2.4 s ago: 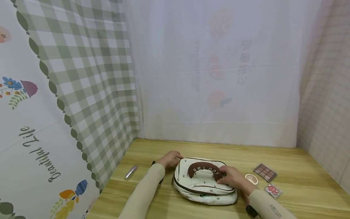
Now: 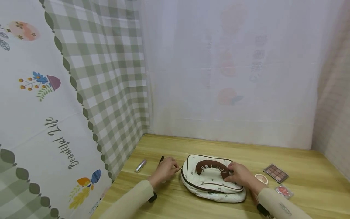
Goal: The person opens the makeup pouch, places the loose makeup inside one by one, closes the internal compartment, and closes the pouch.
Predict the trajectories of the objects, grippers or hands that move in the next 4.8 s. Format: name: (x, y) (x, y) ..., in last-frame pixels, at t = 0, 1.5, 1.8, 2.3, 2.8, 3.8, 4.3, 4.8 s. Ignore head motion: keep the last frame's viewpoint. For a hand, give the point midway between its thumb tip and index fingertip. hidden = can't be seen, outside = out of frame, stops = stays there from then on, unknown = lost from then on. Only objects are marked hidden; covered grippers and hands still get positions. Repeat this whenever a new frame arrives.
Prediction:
left hand: (182, 172) (194, 190) (202, 194) (219, 195) (217, 188) (201, 167) (203, 171) (203, 172)
right hand: (229, 178) (228, 178) (229, 177) (228, 177) (228, 177) (231, 172) (227, 179) (218, 200)

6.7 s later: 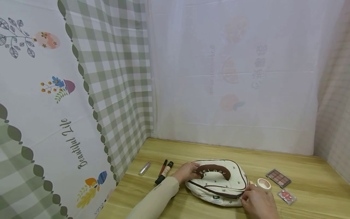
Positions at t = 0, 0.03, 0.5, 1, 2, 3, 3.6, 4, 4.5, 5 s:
left hand: (205, 177) (205, 177) (205, 176) (205, 176) (203, 177) (202, 177) (203, 178) (204, 177) (200, 162) (198, 173)
right hand: (247, 204) (248, 204) (257, 198) (259, 181) (247, 167) (232, 153) (226, 156) (236, 156) (238, 163) (242, 183)

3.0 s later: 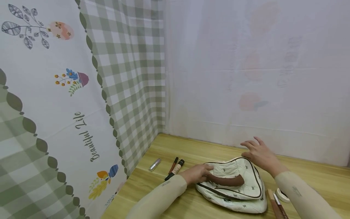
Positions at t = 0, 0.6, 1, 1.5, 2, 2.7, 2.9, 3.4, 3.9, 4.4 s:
left hand: (214, 180) (214, 181) (215, 179) (212, 163) (210, 175) (206, 184) (207, 183) (209, 184) (208, 180) (209, 171)
right hand: (248, 157) (242, 160) (252, 161) (255, 169) (258, 192) (259, 203) (260, 201) (261, 192) (263, 185) (264, 175)

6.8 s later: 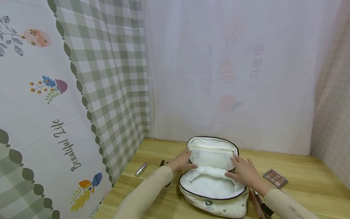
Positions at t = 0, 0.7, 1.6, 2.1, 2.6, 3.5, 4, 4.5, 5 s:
left hand: (198, 159) (198, 169) (198, 172) (197, 173) (198, 175) (173, 167) (155, 158) (147, 164) (143, 172)
right hand: (233, 167) (232, 174) (233, 174) (236, 178) (239, 185) (238, 192) (237, 195) (236, 196) unknown

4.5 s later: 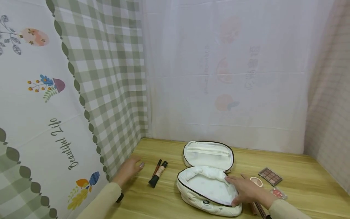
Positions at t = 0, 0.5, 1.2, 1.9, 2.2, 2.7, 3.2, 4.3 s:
silver lipstick tube: (139, 167) (139, 168) (139, 168) (139, 167) (140, 166) (144, 161) (155, 157) (171, 156)
left hand: (145, 163) (141, 171) (141, 174) (142, 172) (143, 170) (148, 164) (157, 160) (174, 159)

